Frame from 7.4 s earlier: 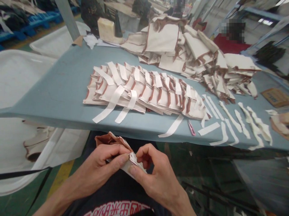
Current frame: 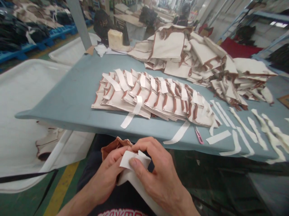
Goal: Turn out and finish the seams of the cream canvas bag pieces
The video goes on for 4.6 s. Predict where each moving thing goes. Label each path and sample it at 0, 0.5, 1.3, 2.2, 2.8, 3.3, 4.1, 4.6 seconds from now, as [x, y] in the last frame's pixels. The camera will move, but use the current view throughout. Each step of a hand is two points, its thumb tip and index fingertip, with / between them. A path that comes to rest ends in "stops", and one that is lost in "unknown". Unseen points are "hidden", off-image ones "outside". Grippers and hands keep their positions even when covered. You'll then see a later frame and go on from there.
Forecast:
cream canvas bag with brown lining: [127, 174] [118, 160] [120, 156] [116, 159] [119, 157] [125, 168] [117, 186] [120, 176]
white fabric strip: [135, 160] [134, 161] [135, 167] [130, 159] [131, 164] [136, 178] [131, 193] [128, 190]
left hand: [135, 158]/[136, 164] [125, 150]/[126, 163] [124, 146]/[129, 161] [119, 146]/[129, 158] [127, 153]/[128, 163] [130, 160]/[126, 174] [126, 158]/[132, 169] [120, 159]/[124, 166]
right hand: [134, 157]/[131, 154] [136, 167]/[128, 175] [132, 158]/[131, 166] [132, 151]/[130, 156] [127, 155]/[133, 161] [130, 158]/[136, 168] [113, 178]/[127, 161] [115, 171]/[138, 170]

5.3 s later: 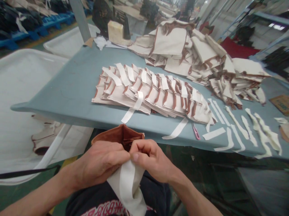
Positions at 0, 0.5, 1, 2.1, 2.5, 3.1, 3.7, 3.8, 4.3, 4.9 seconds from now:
cream canvas bag with brown lining: [124, 171] [124, 172] [125, 176] [127, 182] [125, 169] [141, 171] [128, 170] [127, 173] [123, 175] [122, 174]
white fabric strip: [127, 186] [124, 190] [126, 195] [117, 206] hidden hidden hidden hidden hidden hidden
left hand: [123, 157]/[119, 171] [121, 160]/[115, 173] [130, 155]/[117, 172] [128, 175]/[110, 187] unknown
right hand: [123, 158]/[137, 164] [136, 164]/[133, 175] [135, 160]/[136, 173] [130, 176]/[140, 166] [139, 160]/[150, 159] [146, 160]/[159, 155] [128, 152]/[143, 150] [128, 153]/[142, 152] [127, 149]/[142, 153] [134, 146]/[138, 152]

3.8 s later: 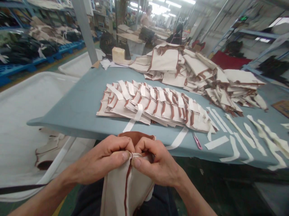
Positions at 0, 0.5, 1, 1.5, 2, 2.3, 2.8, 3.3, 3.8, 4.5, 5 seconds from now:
cream canvas bag with brown lining: [127, 180] [124, 182] [123, 182] [123, 182] [122, 185] [121, 183] [121, 184] [118, 184] [120, 183] [117, 185] [123, 188]
right hand: [128, 161]/[141, 160] [128, 157]/[141, 161] [134, 155]/[137, 161] [135, 154]/[136, 159] [134, 155]/[135, 160] [130, 155]/[134, 157] [133, 155]/[135, 160] [131, 158]/[135, 161] [124, 157]/[136, 165] [126, 154]/[129, 166] [128, 159]/[139, 173]

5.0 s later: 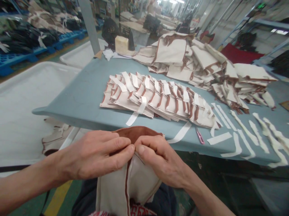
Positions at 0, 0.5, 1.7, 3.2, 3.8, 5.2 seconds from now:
cream canvas bag with brown lining: [128, 174] [134, 181] [125, 172] [130, 160] [145, 166] [138, 168]
left hand: [123, 153]/[134, 154] [127, 155]/[138, 160] [131, 148]/[116, 149] [117, 133]/[111, 145] [147, 151]/[140, 157] unknown
right hand: [133, 147]/[145, 161] [140, 151]/[145, 166] [131, 156]/[140, 167] [149, 143]/[154, 145] [143, 152]/[152, 155] [143, 148]/[146, 154]

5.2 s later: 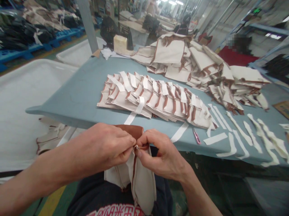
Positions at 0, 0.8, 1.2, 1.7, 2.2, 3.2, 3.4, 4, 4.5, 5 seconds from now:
right hand: [139, 148]/[143, 155] [133, 147]/[140, 155] [129, 154]/[139, 159] [138, 152]/[138, 159] [137, 154]/[143, 157] [140, 154]/[141, 163] [140, 157]/[144, 165] [143, 156]/[144, 166] [141, 161]/[144, 170] [134, 167]/[146, 156]

